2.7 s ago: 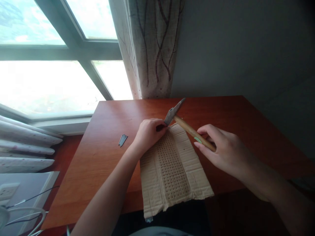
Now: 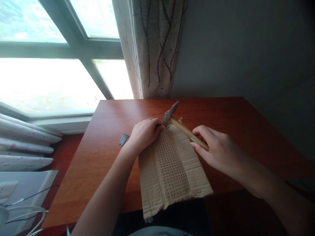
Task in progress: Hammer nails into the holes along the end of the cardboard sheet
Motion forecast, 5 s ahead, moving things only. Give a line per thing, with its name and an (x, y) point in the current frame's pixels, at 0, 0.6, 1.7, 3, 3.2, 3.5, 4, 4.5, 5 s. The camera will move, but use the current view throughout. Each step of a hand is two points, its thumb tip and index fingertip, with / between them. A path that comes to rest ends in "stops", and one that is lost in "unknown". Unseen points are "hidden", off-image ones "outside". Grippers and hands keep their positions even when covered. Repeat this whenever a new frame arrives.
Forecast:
hammer with wooden handle: (180, 126) (182, 126) (228, 93) (234, 103) stops
small metal nail: hidden hidden hidden hidden hidden hidden hidden (130, 126) (164, 123)
left hand: (160, 126)/(161, 128) (160, 127)/(161, 129) (159, 126)/(158, 129) (123, 128)/(121, 130) (125, 136)/(122, 140) (128, 137)/(124, 140) (129, 138)/(125, 143) (133, 128)/(130, 126) (165, 125)/(164, 125)
right hand: (194, 142)/(194, 139) (196, 142)/(196, 141) (213, 103)/(213, 108) (219, 109)/(214, 118) (220, 108)/(214, 119) (218, 109)/(214, 122) stops

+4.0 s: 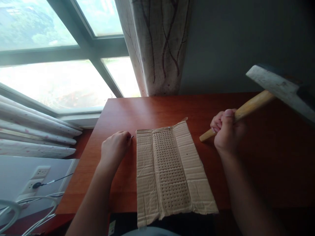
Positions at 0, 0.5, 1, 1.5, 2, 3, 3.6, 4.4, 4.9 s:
hammer with wooden handle: (255, 104) (257, 104) (256, 103) (256, 103) (255, 103) (250, 105) (216, 113) (192, 115) (188, 116)
small metal nail: hidden (130, 126) (165, 124) (166, 124) (165, 124) (167, 126) (166, 125) stops
left hand: (132, 137)/(129, 141) (133, 129)/(130, 126) (167, 126)/(166, 126) (166, 126)/(167, 127) (164, 126)/(166, 126) (164, 127)/(167, 127) (164, 127)/(166, 127) (161, 127)/(163, 127) (161, 127)/(163, 127)
right hand: (229, 110)/(225, 125) (229, 109)/(225, 125) (229, 109)/(225, 124) (233, 109)/(226, 124) (228, 109)/(225, 124) (224, 112)/(221, 126) (206, 121)/(209, 132) (185, 130)/(195, 134) (183, 130)/(191, 132)

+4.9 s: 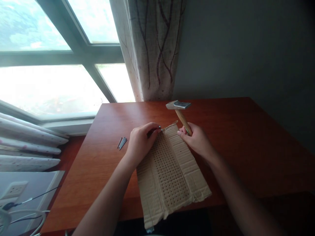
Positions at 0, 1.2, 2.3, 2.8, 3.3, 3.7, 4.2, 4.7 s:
hammer with wooden handle: (182, 119) (178, 122) (176, 124) (177, 124) (179, 124) (175, 118) (176, 116) (179, 117)
small metal nail: (160, 129) (158, 131) (158, 131) (157, 131) (155, 132) stops
left hand: (158, 131)/(160, 131) (158, 131)/(161, 131) (159, 132)/(161, 132) (159, 133)/(161, 131) (158, 143)/(158, 134) stops
right hand: (179, 132)/(186, 135) (187, 132)/(199, 141) (184, 134)/(188, 137) (186, 135)/(188, 137) (188, 135)/(191, 137) (185, 129)/(188, 132) (185, 126)/(187, 128) (189, 127)/(194, 131)

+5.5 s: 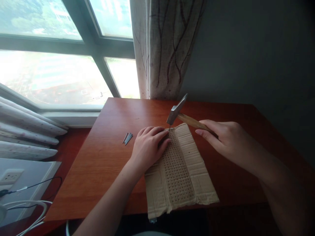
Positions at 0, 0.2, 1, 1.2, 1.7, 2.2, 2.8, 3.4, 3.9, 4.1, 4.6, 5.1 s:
hammer with wooden handle: (187, 120) (184, 122) (185, 124) (186, 120) (182, 120) (183, 121) (184, 122) (183, 124) (225, 105) (237, 100) (232, 108) (233, 111)
left hand: (168, 139)/(169, 133) (169, 140)/(170, 133) (168, 140)/(169, 133) (168, 140)/(169, 133) (169, 140)/(170, 133) (168, 140)/(169, 133) (168, 140)/(170, 133) (168, 140)/(170, 133) (169, 139)/(170, 133) (170, 137)/(171, 131) (153, 128)/(154, 123) (128, 137)/(124, 139)
right hand: (197, 131)/(199, 135) (195, 133)/(197, 135) (195, 133)/(197, 138) (194, 130)/(198, 135) (191, 129)/(195, 133) (191, 130)/(192, 132) (193, 132)/(192, 133) (192, 134)/(191, 135) (209, 112)/(208, 119) (217, 105)/(211, 115) (213, 112)/(209, 121) (214, 114)/(212, 126)

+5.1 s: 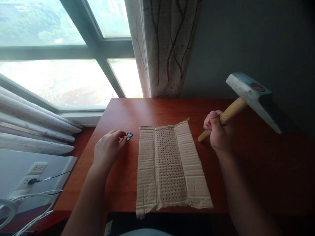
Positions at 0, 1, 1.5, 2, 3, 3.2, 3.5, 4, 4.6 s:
hammer with wooden handle: (235, 108) (238, 108) (239, 108) (239, 108) (234, 110) (219, 107) (213, 112) (202, 117) (196, 119)
small metal nail: hidden (158, 124) (166, 123) (166, 124) (167, 124) (168, 124) (169, 123) (170, 123) (167, 123)
left hand: (127, 136)/(124, 138) (157, 126)/(157, 124) (162, 125)/(166, 125) (163, 125)/(166, 126) (164, 126)/(166, 126) (164, 126)/(167, 125) (162, 129)/(165, 126) (169, 125)/(172, 116) (166, 126)/(167, 126)
right hand: (212, 112)/(212, 125) (214, 112)/(213, 124) (214, 112)/(214, 125) (213, 112)/(213, 125) (211, 113)/(210, 126) (206, 118)/(208, 124) (206, 125)/(207, 130) (197, 128)/(202, 135) (194, 131)/(203, 139)

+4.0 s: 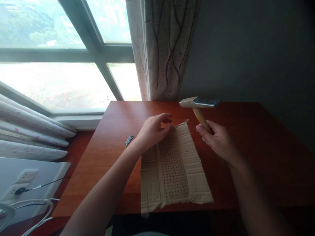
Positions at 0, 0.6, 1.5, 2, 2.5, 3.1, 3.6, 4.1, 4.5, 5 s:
hammer with wooden handle: (201, 118) (195, 120) (185, 119) (186, 119) (183, 120) (184, 120) (180, 121) (179, 120) (180, 119) (178, 124)
small metal nail: (171, 125) (168, 124) (167, 126) (166, 126) (165, 126) stops
left hand: (170, 126)/(172, 118) (167, 127)/(168, 127) (166, 128)/(168, 129) (165, 128)/(167, 129) (165, 128)/(167, 127) (167, 146)/(166, 131) stops
right hand: (197, 128)/(201, 135) (194, 131)/(202, 139) (191, 129)/(203, 138) (193, 129)/(205, 138) (191, 130)/(197, 138) (192, 130)/(199, 138) (188, 130)/(197, 138) (187, 129)/(196, 136) (188, 129)/(196, 137) (185, 131)/(190, 137)

